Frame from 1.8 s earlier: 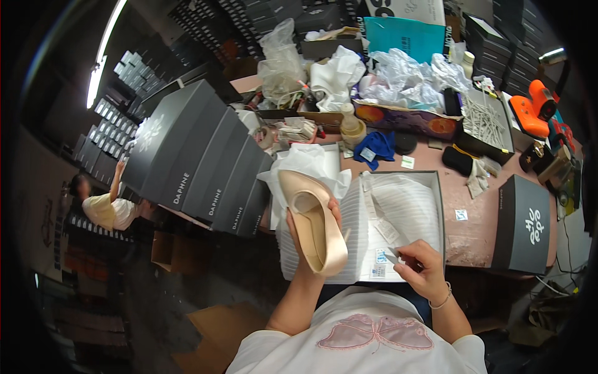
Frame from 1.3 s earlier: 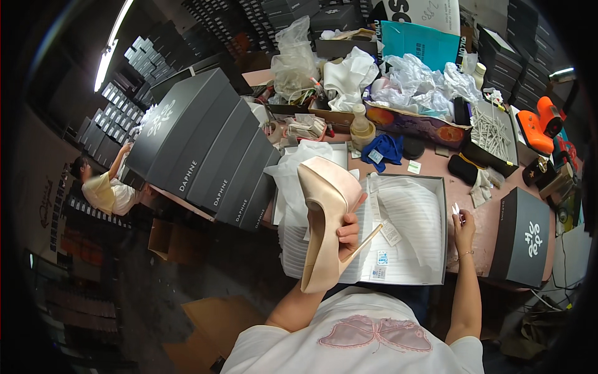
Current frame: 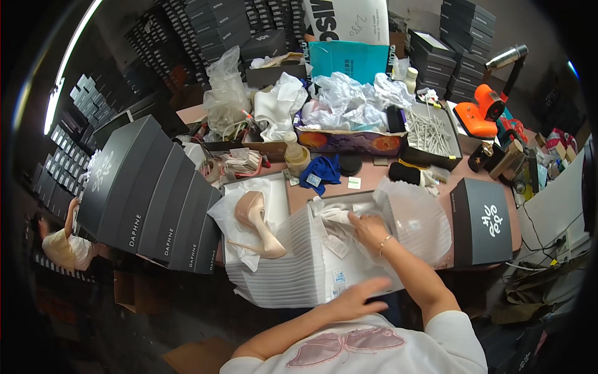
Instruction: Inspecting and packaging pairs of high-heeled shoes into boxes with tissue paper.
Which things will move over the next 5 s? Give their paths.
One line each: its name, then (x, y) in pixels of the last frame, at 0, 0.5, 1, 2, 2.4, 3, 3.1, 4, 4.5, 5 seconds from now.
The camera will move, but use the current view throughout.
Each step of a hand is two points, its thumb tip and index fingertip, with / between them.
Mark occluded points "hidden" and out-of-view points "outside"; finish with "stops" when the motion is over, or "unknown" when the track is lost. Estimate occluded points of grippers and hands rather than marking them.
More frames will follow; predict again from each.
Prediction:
champagne satin high-heeled shoe: hidden (337, 222) (286, 234) (367, 210) (339, 218) (379, 255) (387, 250) (319, 233) (337, 226) (313, 241)
white fabric dust bag: (344, 223) (333, 214) (278, 245) (339, 251) (338, 268) (320, 275) (308, 261) (363, 272) stops
left hand: (378, 303)/(382, 279) (339, 267)/(356, 253) (275, 259)/(306, 246) (321, 259)/(337, 247) (302, 259)/(323, 251) (276, 250)/(290, 246) (254, 240)/(268, 234) (338, 263)/(333, 239) (342, 258)/(335, 234) (279, 230)/(322, 227)
right hand: (359, 232)/(352, 215) (358, 256)/(360, 240) (339, 278)/(335, 262) (376, 236)/(359, 242) (352, 269)/(347, 259) (398, 260)/(381, 238) (429, 226)/(412, 218) (348, 264)/(348, 253) (343, 262)/(340, 258) (400, 160)/(402, 143)

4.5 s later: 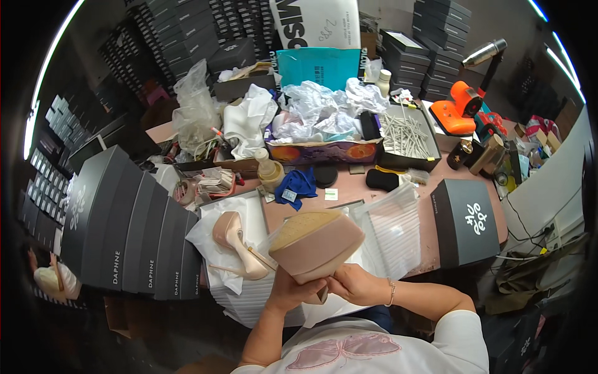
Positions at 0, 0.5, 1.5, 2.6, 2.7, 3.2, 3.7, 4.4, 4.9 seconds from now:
champagne satin high-heeled shoe: (316, 248) (293, 263) (288, 278) (277, 277) (284, 290) (262, 287) (313, 315) (307, 313) (293, 312)
white toe shaper insert: hidden hidden (322, 257) (336, 241) stops
crumpled tissue paper wad: hidden (293, 250) hidden (351, 243) stops
left hand: (324, 280)/(315, 256) (258, 255)/(301, 247) (265, 273)/(290, 262) (244, 278)/(264, 261) (247, 276)/(260, 258) (233, 289)/(226, 249) (302, 345)/(283, 301) (268, 282)/(279, 276) (250, 296)/(257, 277)
right hand: (325, 283)/(322, 279) (377, 173)/(378, 155) (321, 268)/(320, 261) (273, 297)/(274, 272) (280, 318)/(275, 284) (313, 309)/(301, 278) (335, 329)/(299, 284) (323, 334)/(310, 300) (286, 322)/(283, 292)

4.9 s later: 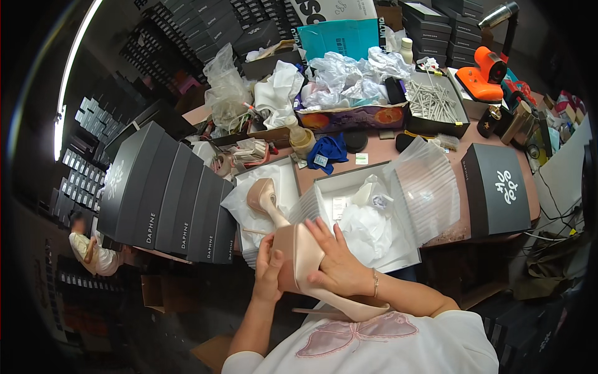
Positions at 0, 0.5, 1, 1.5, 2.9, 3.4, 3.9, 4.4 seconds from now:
champagne satin high-heeled shoe: (316, 269) (301, 266) (316, 262) (320, 253) (317, 246) (326, 248) (318, 251) (283, 243)
white toe shaper insert: (361, 195) (362, 192) (353, 193) (318, 247) (313, 238) hidden hidden hidden
crumpled tissue paper wad: (379, 201) (379, 201) (379, 201) (379, 201) (375, 199) (329, 243) (312, 238) hidden
left hand: (273, 249)/(283, 234) (257, 247)/(292, 236) (277, 250)/(316, 241) (283, 248)/(318, 239) (306, 250)/(318, 240) (307, 248)/(330, 238) (313, 251)/(331, 244) (267, 236)/(309, 222)
right hand: (306, 277)/(308, 250) (366, 197)/(371, 172) (357, 194)/(361, 178) (333, 266)/(333, 261) (378, 203)/(379, 198) (337, 255)/(334, 246) (316, 234)/(306, 197) (321, 294)/(311, 268)

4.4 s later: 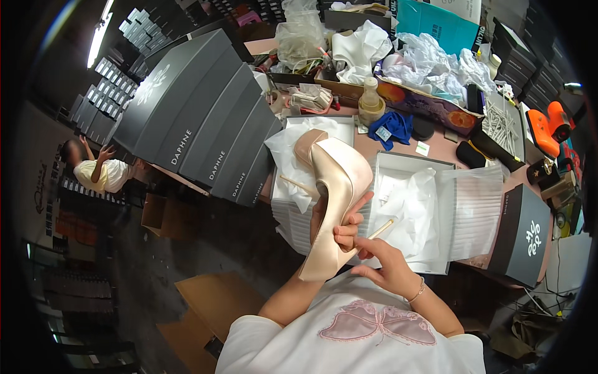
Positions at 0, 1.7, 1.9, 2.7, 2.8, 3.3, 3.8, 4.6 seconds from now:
champagne satin high-heeled shoe: (307, 152) (315, 163) (319, 161) (369, 218) (367, 216) (364, 213) (361, 214) (356, 203)
champagne satin high-heeled shoe: (335, 206) (443, 222) (440, 223) (406, 218) (405, 216) (404, 218) (402, 222) (407, 218)
left hand: (320, 193)/(370, 194) (321, 174)/(332, 160) (319, 170)/(327, 163) (364, 216)/(372, 193) (361, 211)/(370, 191) (358, 209)/(370, 191) (357, 221)/(368, 196) (353, 202)/(359, 168)
right hand: (355, 274)/(355, 243) (434, 221)/(442, 200) (435, 222)/(451, 195) (420, 220)/(404, 216) (420, 221)/(404, 216) (418, 223)/(403, 219) (416, 234)/(402, 229) (423, 227)/(411, 221)

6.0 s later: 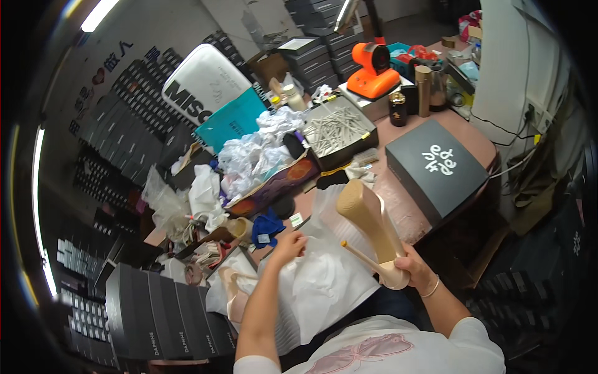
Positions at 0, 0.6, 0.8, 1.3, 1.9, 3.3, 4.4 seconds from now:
champagne satin high-heeled shoe: (374, 234) (352, 243) (310, 295) (287, 296) (276, 265) (316, 259) hidden
white fabric dust bag: (322, 280) (219, 244) (214, 261) (218, 298) (271, 287) (302, 267) hidden
ribbed white foam sheet: (285, 327) (285, 327) (285, 327) (285, 327) (285, 327) (285, 327) (313, 283)
left hand: (307, 240)/(305, 242) (217, 237)/(213, 236) (229, 259)/(229, 244) (261, 321)/(265, 304) (330, 344)/(326, 322) (326, 336)/(316, 319) (337, 272)/(332, 267)
right hand: (399, 261)/(378, 249) (390, 253)/(358, 255) (360, 303)/(334, 295) (280, 286)/(271, 279) (277, 293)/(266, 270) (324, 269)/(319, 252) (330, 277)/(317, 264)

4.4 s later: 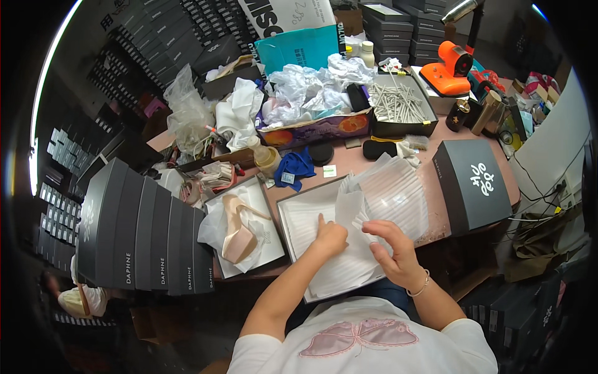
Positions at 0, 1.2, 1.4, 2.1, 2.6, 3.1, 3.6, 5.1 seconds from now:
champagne satin high-heeled shoe: (237, 230) (270, 281) (299, 247) (323, 247) (299, 255) (292, 266) (291, 271) (290, 264)
white fabric dust bag: (217, 230) (217, 230) (232, 233) (229, 176) (223, 262) (200, 271) (210, 279) (274, 256)
ribbed white foam sheet: (327, 245) (250, 289) stops
left hand: (347, 242)/(342, 235) (274, 292)/(274, 287) (222, 210)/(214, 200) (241, 211)/(235, 214) (196, 262)/(198, 252) (221, 282)/(220, 257) (230, 296)/(231, 261) (240, 268)/(224, 238)
right hand: (372, 246)/(365, 227) (323, 313)/(296, 280) (338, 287)/(319, 257) (379, 285)/(343, 267) (327, 242)/(299, 255) (325, 261)/(300, 266) (323, 269)/(304, 270) (343, 297)/(335, 246)

